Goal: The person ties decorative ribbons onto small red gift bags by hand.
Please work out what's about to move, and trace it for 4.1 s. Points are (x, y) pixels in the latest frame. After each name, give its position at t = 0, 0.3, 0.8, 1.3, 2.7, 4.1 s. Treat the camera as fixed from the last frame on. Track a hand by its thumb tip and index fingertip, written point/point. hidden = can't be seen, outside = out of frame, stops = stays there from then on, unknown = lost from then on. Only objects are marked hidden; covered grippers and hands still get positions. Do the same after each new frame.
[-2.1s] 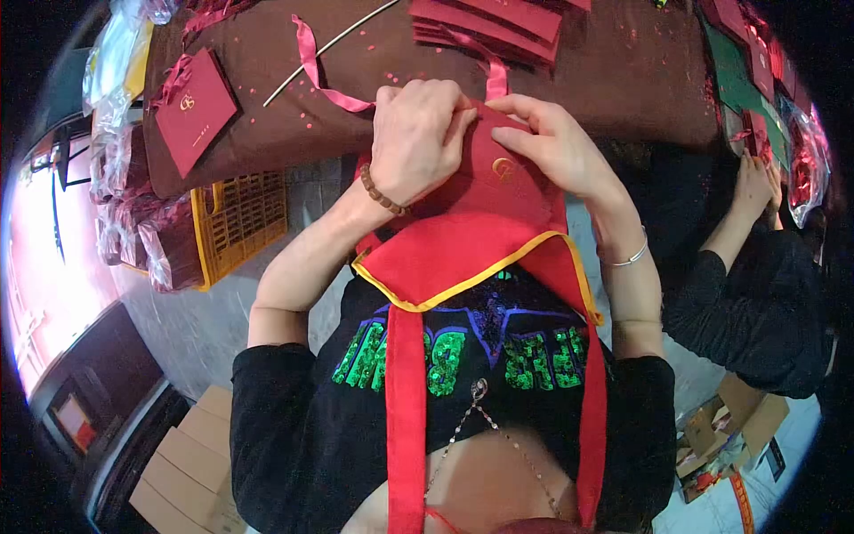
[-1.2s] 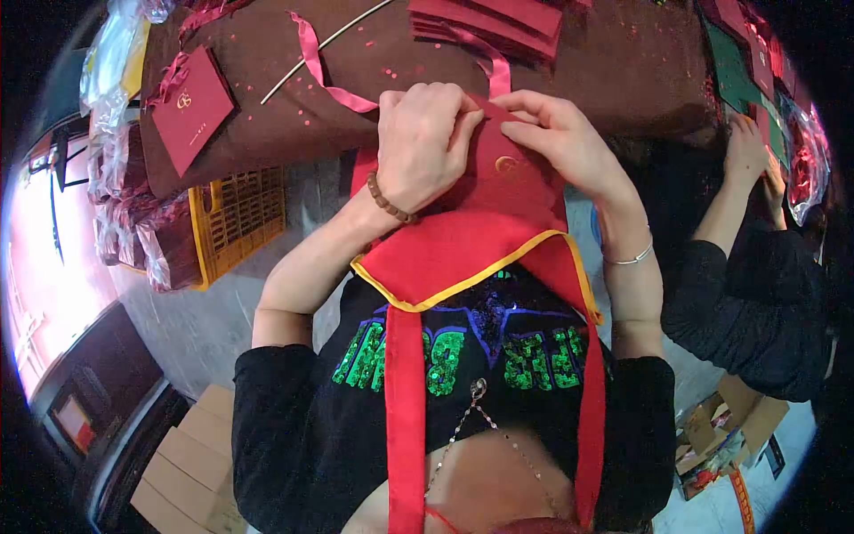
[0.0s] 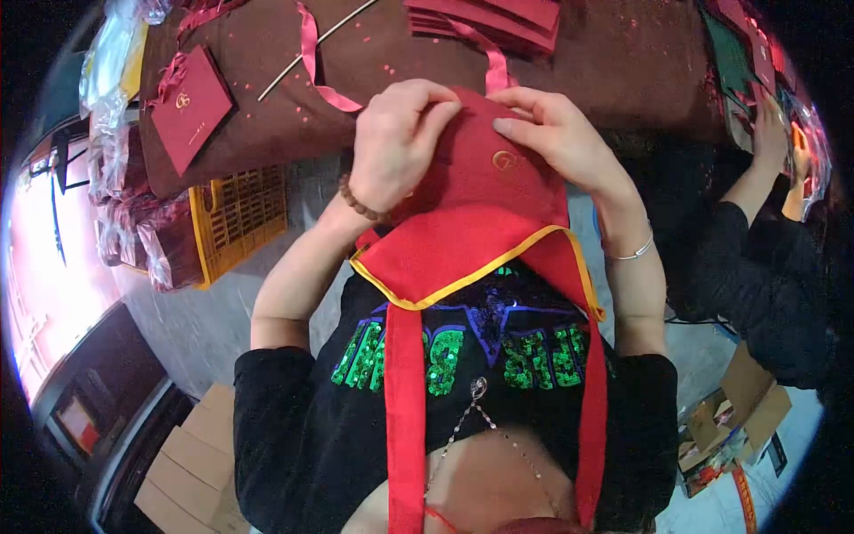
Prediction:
red satin ribbon: (334, 97) (340, 96) (345, 94) (347, 97) (347, 97) (361, 85)
left hand: (451, 104)/(445, 99) (470, 110)/(461, 106) (472, 108)/(461, 104) (481, 110)/(474, 107) (476, 108)/(467, 104) (488, 118)/(475, 109)
right hand: (496, 126)/(480, 105) (496, 125)/(479, 101) (497, 126)/(480, 103) (500, 128)/(482, 104) (500, 132)/(482, 105) (517, 119)/(495, 110)

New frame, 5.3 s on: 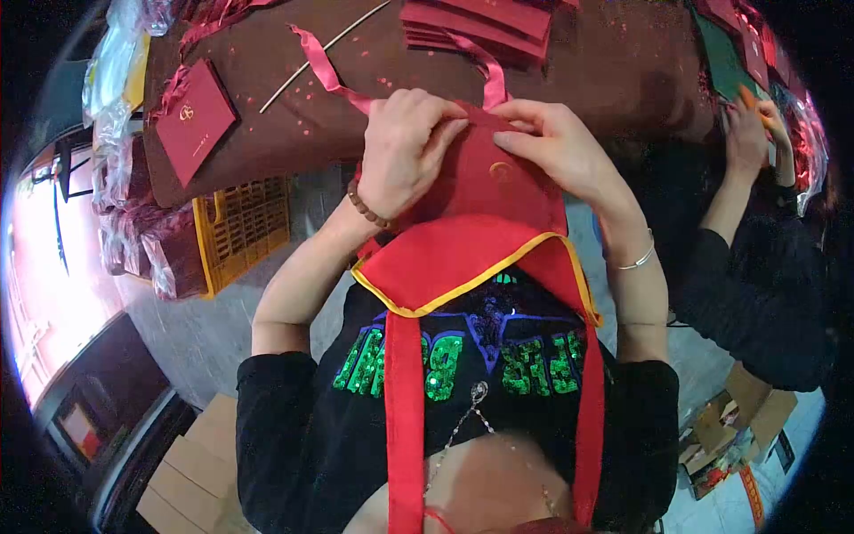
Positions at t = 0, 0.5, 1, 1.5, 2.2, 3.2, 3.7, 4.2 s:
red gift bag with gold logo: (486, 171) (489, 177) (490, 179) (483, 179) (477, 185) (485, 184) (475, 172) (457, 177)
red satin ribbon: (350, 95) (359, 93) (366, 95) (364, 92) (404, 147) (340, 118) (342, 134) (459, 130)
left hand: (460, 125)/(456, 114) (467, 139)/(465, 134) (475, 137)/(473, 130) (483, 135)/(478, 118) (477, 141)/(466, 139) (454, 122)/(463, 104) (236, 224)/(271, 133) (455, 144)/(462, 134)
right hand: (498, 139)/(484, 119) (496, 142)/(487, 118) (500, 142)/(489, 115) (495, 141)/(493, 118) (490, 160)/(486, 138) (541, 172)/(543, 151) (520, 154)/(522, 136) (507, 151)/(499, 132)

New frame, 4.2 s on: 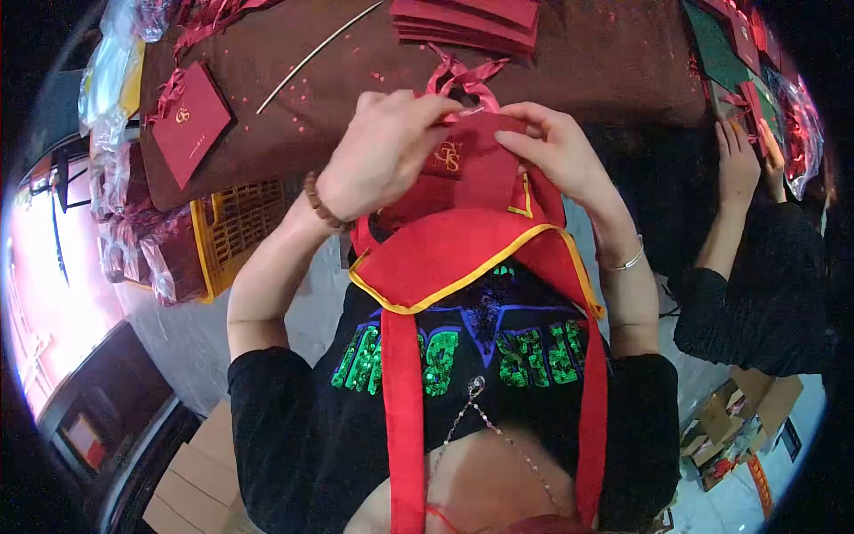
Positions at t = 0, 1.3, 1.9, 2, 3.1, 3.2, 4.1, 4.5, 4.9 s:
red gift bag with gold logo: (451, 166) (471, 171) (462, 168) (462, 169) (472, 169) (469, 169) (459, 174) (442, 174) (441, 171)
red satin ribbon: (451, 117) (387, 113) (401, 105) (401, 104) (411, 105) (408, 103) (450, 153) (411, 167) (419, 171)
left hand: (448, 132)/(454, 122) (478, 139)/(465, 141) (470, 148)/(453, 139) (468, 146)/(454, 140) (468, 147)/(466, 146) (470, 147)/(461, 146) (457, 124)/(452, 115) (466, 129)/(457, 132) (473, 127)/(462, 135)
right hand: (499, 139)/(491, 121) (492, 145)/(484, 129) (495, 141)/(487, 121) (495, 141)/(486, 121) (498, 143)/(488, 126) (499, 146)/(488, 128) (499, 154)/(492, 131) (480, 155)/(481, 127) (474, 158)/(485, 125)

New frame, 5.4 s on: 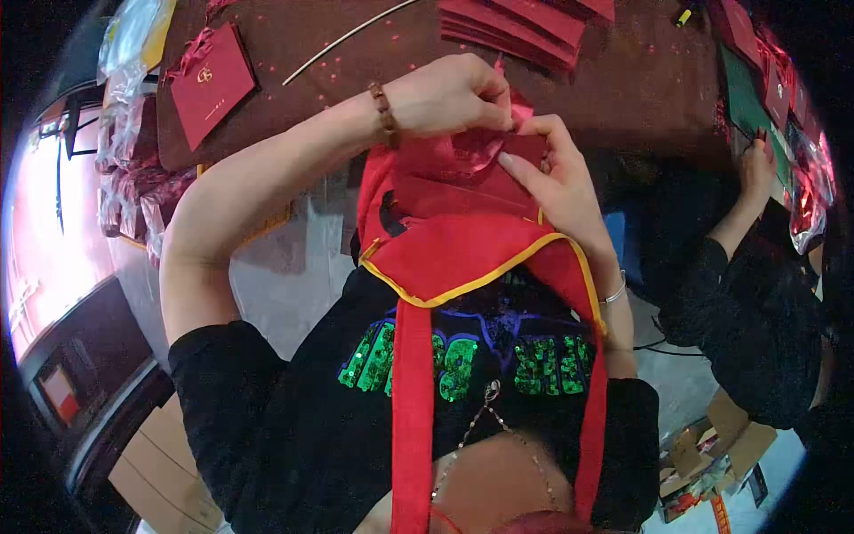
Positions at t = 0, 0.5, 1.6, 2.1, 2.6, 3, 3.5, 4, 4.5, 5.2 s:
red gift bag with gold logo: (467, 174) (463, 171) (461, 171) (452, 173) (466, 167) (477, 161) (427, 131) (200, 85) (202, 83) (192, 77)
red satin ribbon: (467, 160) (441, 111) (440, 203) (432, 200) (455, 59) (487, 53) (446, 27) (191, 53) (196, 44) (170, 53)
stack of flat red gift bags: (512, 29) (512, 29) (512, 29) (512, 29) (512, 29) (512, 29) (512, 29) (512, 29) (512, 29) outside
left hand: (502, 123)/(496, 127) (481, 51)/(479, 61) (452, 81)/(475, 51) (510, 88)/(494, 96) outside (455, 120)/(456, 113) (381, 166)/(388, 105) (238, 77)/(222, 58) (248, 57)/(217, 52) outside
right hand: (506, 161)/(515, 134) (506, 167)/(517, 140) (502, 172)/(515, 144) (484, 176)/(500, 133) (500, 174)/(533, 118) (521, 138)/(547, 102) (520, 87)/(546, 68) (494, 107)/(493, 93) (636, 59)/(639, 53) outside

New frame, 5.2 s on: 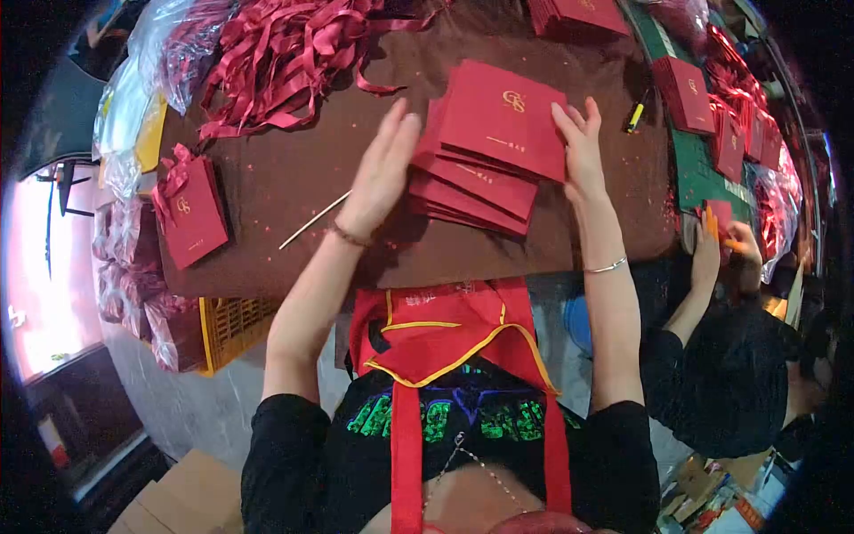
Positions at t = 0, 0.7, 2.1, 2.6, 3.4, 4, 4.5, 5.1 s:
stack of flat red gift bags: (483, 160) (502, 156) (501, 169) stops
red gift bag with gold logo: (504, 117) (495, 99) (456, 289) (449, 290) (452, 297) stops
red satin ribbon: hidden hidden (368, 80) (349, 195) (363, 213) (359, 215) (361, 217) (355, 222)
left hand: (413, 124)/(402, 104) (461, 133)/(436, 93) (383, 97)/(379, 87) (408, 242)/(411, 233) (433, 261)/(431, 253) (434, 267)/(430, 257) stops
right hand: (558, 103)/(587, 102) (523, 94)/(543, 66) (470, 266)/(480, 251) (465, 263)/(467, 251) (457, 274)/(451, 254) stops

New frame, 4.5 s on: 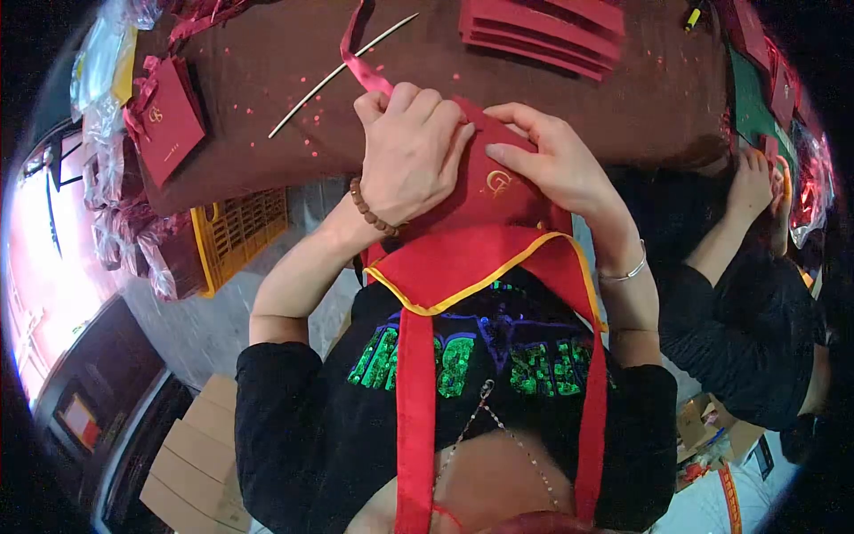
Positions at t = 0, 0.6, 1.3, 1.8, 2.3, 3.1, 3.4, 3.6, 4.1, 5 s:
red gift bag with gold logo: (483, 176) (483, 177) (480, 181) (481, 178) (503, 189) (498, 189) (499, 195) (496, 196) (500, 202) (494, 214)
red satin ribbon: (360, 71) (352, 77) (347, 85) (327, 87) (337, 94) (329, 111) (333, 118) (328, 127) (340, 132) (346, 133)
left hand: (464, 131)/(454, 124) (466, 128)/(454, 126) (467, 133)/(450, 136) (446, 109)/(431, 117) (454, 132)/(454, 119) (467, 146)/(462, 136) (469, 155)/(463, 145) (467, 150)/(454, 146) (481, 158)/(466, 155) (481, 177)/(478, 151)
right hand: (494, 149)/(485, 119) (497, 149)/(480, 119) (496, 152)/(475, 126) (502, 148)/(483, 126) (505, 154)/(487, 137) (499, 155)/(484, 135) (500, 163)/(481, 144) (502, 163)/(480, 145) (507, 166)/(485, 148) (510, 180)/(497, 157)

